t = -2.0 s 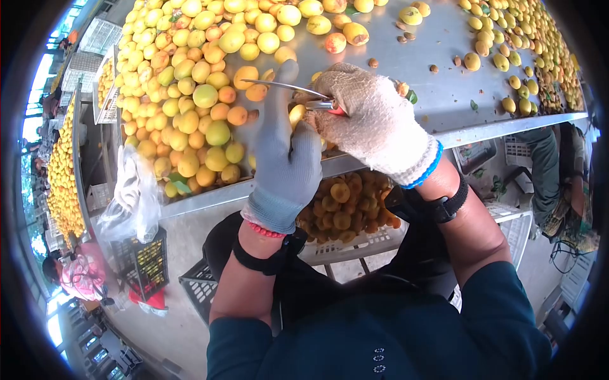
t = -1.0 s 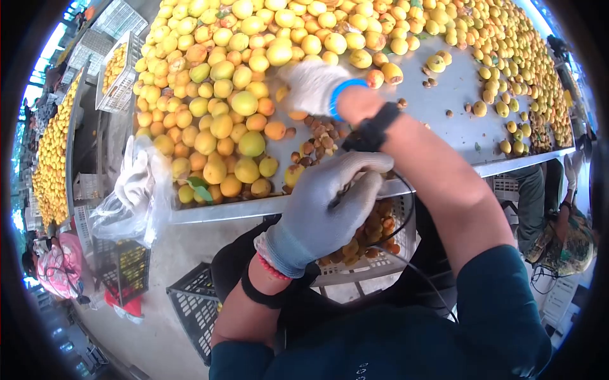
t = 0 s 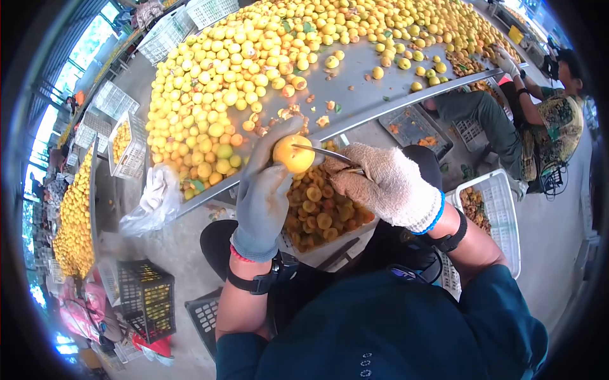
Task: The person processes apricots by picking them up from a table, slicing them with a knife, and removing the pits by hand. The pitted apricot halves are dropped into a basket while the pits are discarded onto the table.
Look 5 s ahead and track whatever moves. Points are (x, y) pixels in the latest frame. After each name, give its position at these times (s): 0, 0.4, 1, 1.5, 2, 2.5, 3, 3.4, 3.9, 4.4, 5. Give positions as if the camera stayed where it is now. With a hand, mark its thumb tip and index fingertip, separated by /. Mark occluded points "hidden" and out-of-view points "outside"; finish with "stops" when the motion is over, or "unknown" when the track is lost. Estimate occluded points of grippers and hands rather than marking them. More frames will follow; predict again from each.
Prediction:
red-handled knife with scoop end: (344, 161) (386, 203) (375, 203) (387, 221) (324, 193) (313, 170) (313, 170) (317, 172) (329, 170) (325, 158) (303, 148)
large yellow-orange apricot: (294, 154) (344, 190) (356, 184) (352, 191) (299, 177) (290, 159) (296, 154) (299, 152) (308, 159) (295, 142) (284, 136)
left hand: (284, 170)/(287, 125) (339, 205)/(331, 145) (343, 183)/(365, 149) (345, 199)/(356, 157) (290, 177)/(301, 147) (285, 154)/(297, 137) (279, 149)/(311, 140) (286, 155)/(308, 139) (295, 153)/(318, 144) (281, 137)/(297, 129) (283, 132)/(280, 123)
right hand: (339, 182)/(338, 170) (373, 229)/(378, 214) (364, 224)/(373, 215) (370, 256)/(366, 250) (309, 221)/(308, 224) (301, 189)/(302, 193) (303, 179)/(305, 178) (307, 182)/(311, 181) (318, 183)/(320, 187) (315, 171)/(316, 177) (294, 160)/(299, 159)

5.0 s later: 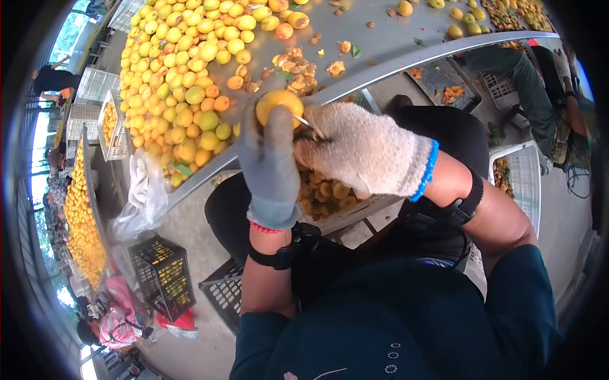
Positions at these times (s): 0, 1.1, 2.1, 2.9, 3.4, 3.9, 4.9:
red-handled knife with scoop end: (312, 127) (251, 66) (277, 38) (271, 43) (268, 40) (267, 33) (270, 38)
large yellow-orange apricot: (280, 109) (234, 60) (269, 75) (275, 73) (264, 68) (265, 72) (270, 75)
left hand: (276, 106)/(272, 88) (233, 63)/(244, 49) (262, 68)/(274, 59) (272, 64)/(273, 62) (258, 56)/(259, 54) (257, 62)/(259, 58) (270, 83)/(250, 60)
right hand: (298, 153)/(307, 143) (237, 88)/(240, 95) (263, 46)/(267, 50) outside outside outside outside

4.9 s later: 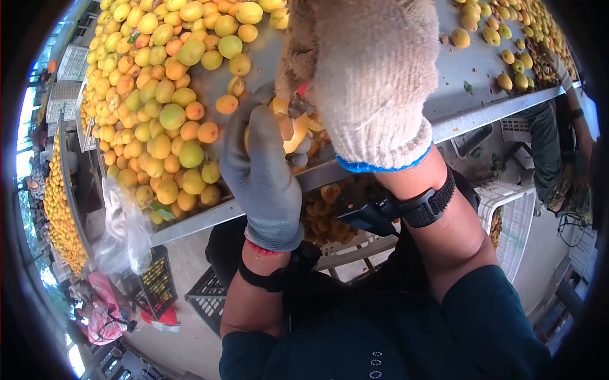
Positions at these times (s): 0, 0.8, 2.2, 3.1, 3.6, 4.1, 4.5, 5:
red-handled knife with scoop end: (303, 90) (307, 82) (332, 55) (340, 307) outside outside outside (456, 309)
large yellow-orange apricot: (285, 128) (303, 129) (278, 171) hidden hidden hidden hidden hidden
brown apricot pit: (285, 126) (276, 95) hidden hidden hidden hidden hidden hidden
left hand: (283, 138)/(255, 99) (302, 123)/(285, 97) (286, 177)/(292, 146) (220, 372)/(245, 370) unknown
right hand: outside (308, 32)/(301, 30) (300, 82)/(308, 98) (283, 328)/(296, 323) outside outside outside (431, 321)/(417, 310)

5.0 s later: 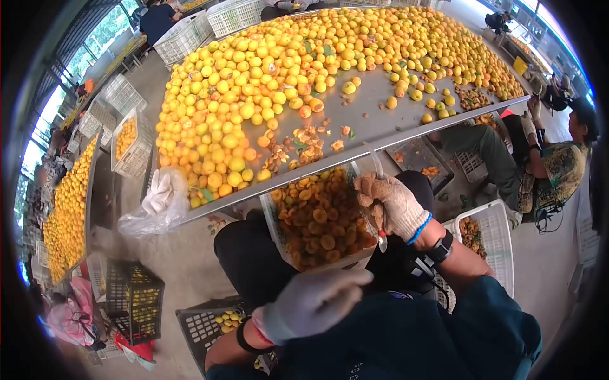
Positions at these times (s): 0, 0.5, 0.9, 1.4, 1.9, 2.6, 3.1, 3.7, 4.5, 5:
red-handled knife with scoop end: (381, 178) (338, 113) (339, 123) (339, 132) (344, 184) (340, 212) (339, 211) (330, 205) (334, 206) (332, 196)
small yellow apricot: (272, 123) (272, 123) (274, 122) (314, 107) (319, 159) (320, 181) (313, 185) (308, 178) (315, 184) (316, 180)
left hand: (353, 289)/(366, 273) (243, 137)/(247, 137) (278, 127)/(273, 117) (309, 106)/(313, 95) (313, 159)/(315, 136) (319, 183)/(318, 157) (296, 178)/(317, 162) (298, 177)/(320, 166) (299, 170)/(331, 176) (301, 174)/(330, 164)
right hand: (368, 184)/(361, 188) (328, 118)/(328, 127) (328, 128)/(326, 137) (330, 136)/(325, 144) (334, 199)/(340, 208) (327, 227)/(329, 233) (331, 226)/(336, 243) (320, 219)/(323, 233) (324, 217)/(324, 231) (332, 207)/(329, 229)

